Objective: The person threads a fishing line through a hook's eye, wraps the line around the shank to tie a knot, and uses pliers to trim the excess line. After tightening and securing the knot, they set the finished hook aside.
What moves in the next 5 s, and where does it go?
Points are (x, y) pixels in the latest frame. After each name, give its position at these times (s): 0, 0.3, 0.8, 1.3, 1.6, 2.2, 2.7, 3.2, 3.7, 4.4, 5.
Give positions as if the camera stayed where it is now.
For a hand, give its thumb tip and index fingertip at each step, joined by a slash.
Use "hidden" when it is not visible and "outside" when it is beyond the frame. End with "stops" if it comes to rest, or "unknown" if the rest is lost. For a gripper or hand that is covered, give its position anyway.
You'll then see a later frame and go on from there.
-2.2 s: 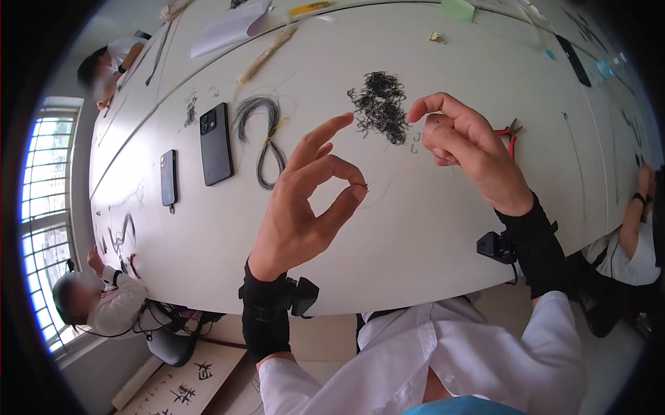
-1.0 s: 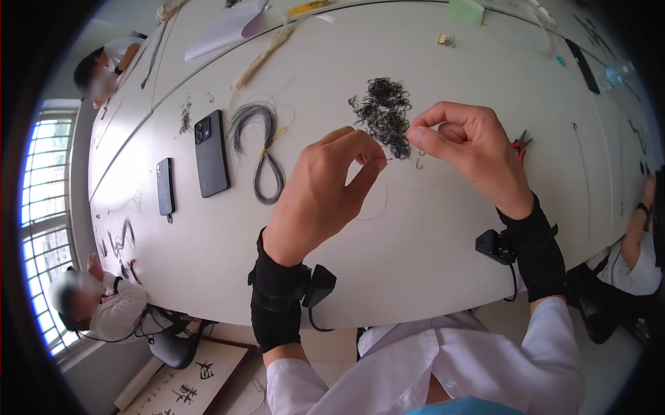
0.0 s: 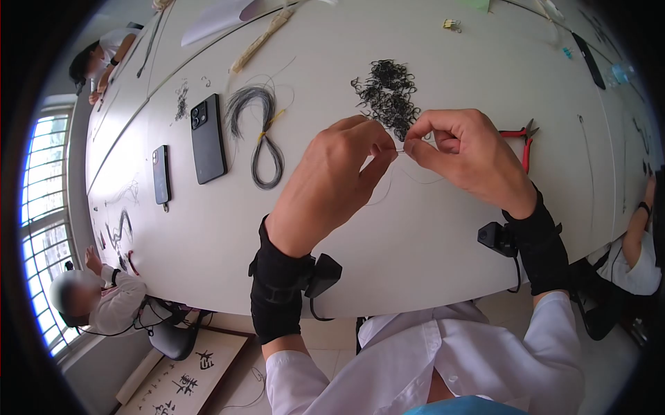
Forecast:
small black fishing hook: (399, 151) (401, 153) (401, 153) (402, 154) (401, 151) (403, 144) (403, 143) (404, 142) (404, 142) (403, 141) (407, 138)
left hand: (388, 153)/(386, 146) (391, 154)/(390, 147) (392, 154)/(388, 148) (392, 157)/(391, 150) (393, 157)/(393, 148) (393, 148)/(395, 136) (391, 146)/(391, 137) (393, 144)/(391, 135) (394, 147)/(392, 137) (390, 146)/(394, 137) (395, 145)/(398, 133)
right hand: (415, 149)/(422, 151) (416, 153)/(422, 152) (415, 145)/(420, 145) (413, 146)/(419, 148) (411, 150)/(416, 152) (411, 137)/(415, 148) stops

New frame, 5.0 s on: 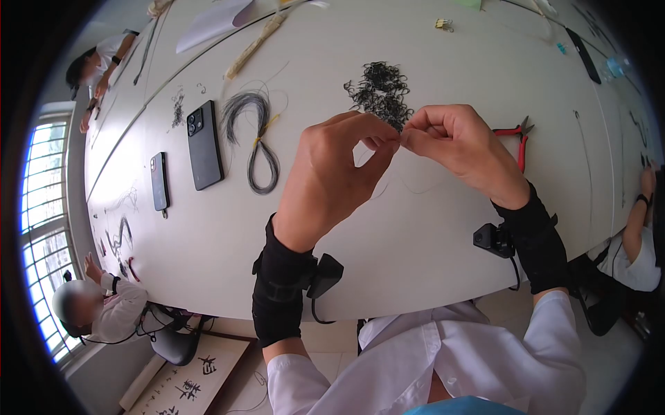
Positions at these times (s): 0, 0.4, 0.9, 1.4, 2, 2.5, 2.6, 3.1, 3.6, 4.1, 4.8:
small black fishing hook: (400, 140) (398, 140) (397, 140) (398, 140) (386, 127) (391, 131) (393, 132) (392, 128) (388, 125) (387, 128) (400, 136)
left hand: (388, 148)/(391, 136) (389, 147)/(390, 136) (387, 146)/(387, 135) (390, 146)/(388, 139) (379, 131)/(375, 124) (383, 137)/(380, 127) (385, 137)/(382, 127) (385, 136)/(382, 127) (379, 135)/(380, 124) (379, 131)/(378, 124) (389, 144)/(392, 133)
right hand: (404, 137)/(407, 145) (404, 139)/(407, 148) (407, 133)/(410, 141) (410, 121)/(411, 131) (405, 141)/(409, 141) (406, 142)/(410, 141) (403, 141)/(410, 129) (617, 281)/(569, 229) (402, 123)/(393, 120) (404, 140)/(405, 133) (408, 124)/(409, 126)

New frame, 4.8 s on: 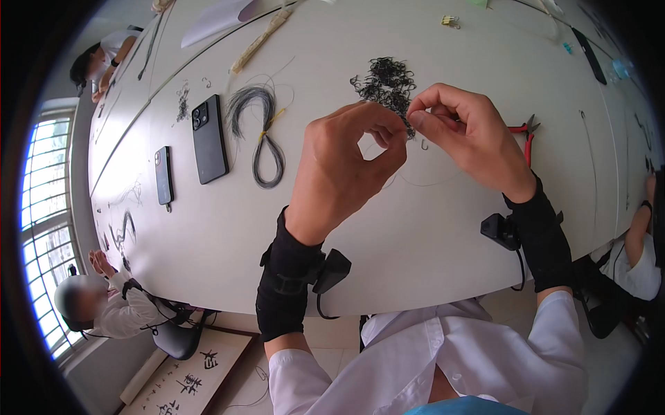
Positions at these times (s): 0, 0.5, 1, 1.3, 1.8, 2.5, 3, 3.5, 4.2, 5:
small black fishing hook: (406, 131) (407, 127) (400, 113) (398, 110) (396, 110) (393, 104) (393, 107) (393, 109) (392, 109) (398, 110)
left hand: (396, 139)/(398, 128) (394, 141)/(395, 127) (389, 122)/(385, 109) (390, 119)/(383, 105) (387, 117)/(380, 103) (383, 110)/(376, 99) (381, 109)/(377, 101) (379, 110)/(378, 103) (385, 105)/(383, 99) (389, 108)/(387, 104)

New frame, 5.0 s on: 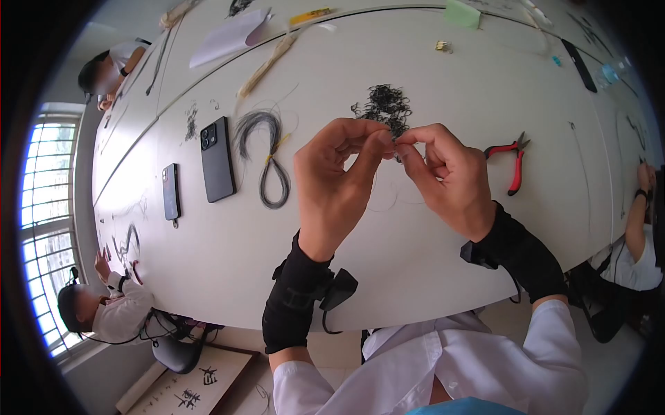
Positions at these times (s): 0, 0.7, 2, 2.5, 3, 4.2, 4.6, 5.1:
small black fishing hook: (393, 138) (397, 141) (393, 139) (411, 149) (396, 140) (407, 145) (410, 144) (398, 136)
thin strand of fishing line: (397, 197) (402, 194) (407, 201) (414, 195) stops
left hand: (385, 137)/(384, 132) (390, 145)/(387, 137) (384, 140)/(380, 134) (404, 155)/(401, 147) (386, 140)/(383, 134) (401, 150)/(397, 144) (402, 152)/(398, 146) (391, 144)/(386, 133)
right hand: (405, 155)/(408, 144) (408, 151)/(412, 142) (403, 157)/(408, 150) (416, 130)/(415, 132) (405, 155)/(410, 148) (414, 143)/(420, 139) (413, 133)/(408, 143) (408, 139)/(393, 132)

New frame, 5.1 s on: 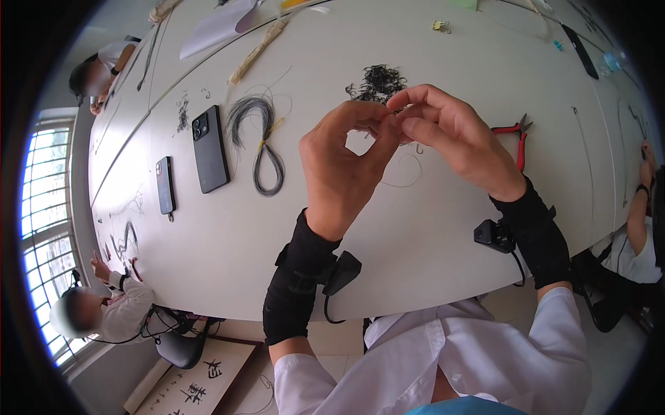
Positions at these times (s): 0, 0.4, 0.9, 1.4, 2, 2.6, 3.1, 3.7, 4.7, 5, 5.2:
left hand: (389, 123)/(383, 112) (387, 120)/(382, 112) (397, 125)/(395, 116) (389, 118)/(383, 115) (383, 118)/(379, 114) (400, 129)/(397, 121) (383, 121)/(380, 114) (393, 122)/(388, 118) (391, 123)/(385, 116) (389, 120)/(385, 113) (383, 115)/(382, 109)
right hand: (406, 118)/(390, 111) (406, 114)/(394, 116) (410, 112)/(404, 126) (407, 115)/(400, 122) (404, 129)/(409, 123) (408, 110)/(405, 117) (403, 128)/(406, 126) (405, 113)/(405, 119) (404, 119)/(402, 125) (401, 130)/(395, 123) (399, 131)/(385, 114)

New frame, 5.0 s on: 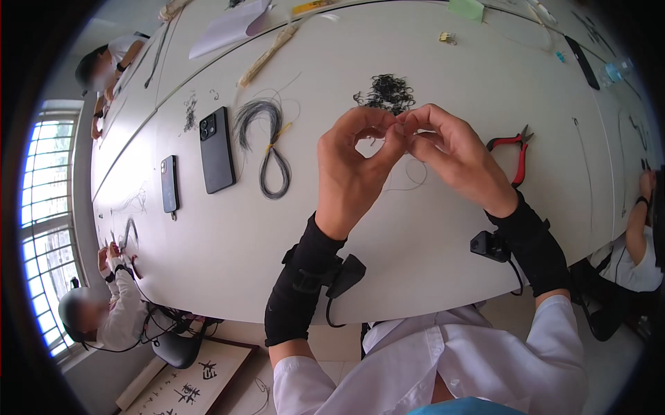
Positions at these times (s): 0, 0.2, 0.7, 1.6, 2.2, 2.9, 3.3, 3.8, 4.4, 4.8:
small black fishing hook: (400, 123) (398, 122) (392, 124) (396, 123) (400, 126) (403, 126) (400, 125) (401, 128) (397, 125) (366, 134)
thin strand of fishing line: (420, 185) (420, 185) (414, 188) (400, 196) (403, 196) (404, 194) (402, 195) (403, 188) (402, 195) (386, 146)
left hand: (397, 129)/(394, 123) (392, 124)/(391, 119) (384, 119)/(384, 118) (389, 117)/(391, 122) (393, 125)/(394, 125) (395, 122)/(398, 127) (393, 119)/(400, 129) (394, 123)/(399, 131) (389, 117)/(398, 128) (354, 128)/(364, 138)
right hand: (409, 140)/(402, 133) (407, 140)/(394, 124) (405, 136)/(398, 138) (408, 143)/(387, 142) (407, 129)/(404, 132) (409, 127)/(407, 134) (410, 128)/(405, 135) (409, 130)/(406, 137) (407, 127)/(406, 136) (405, 147)/(409, 155)

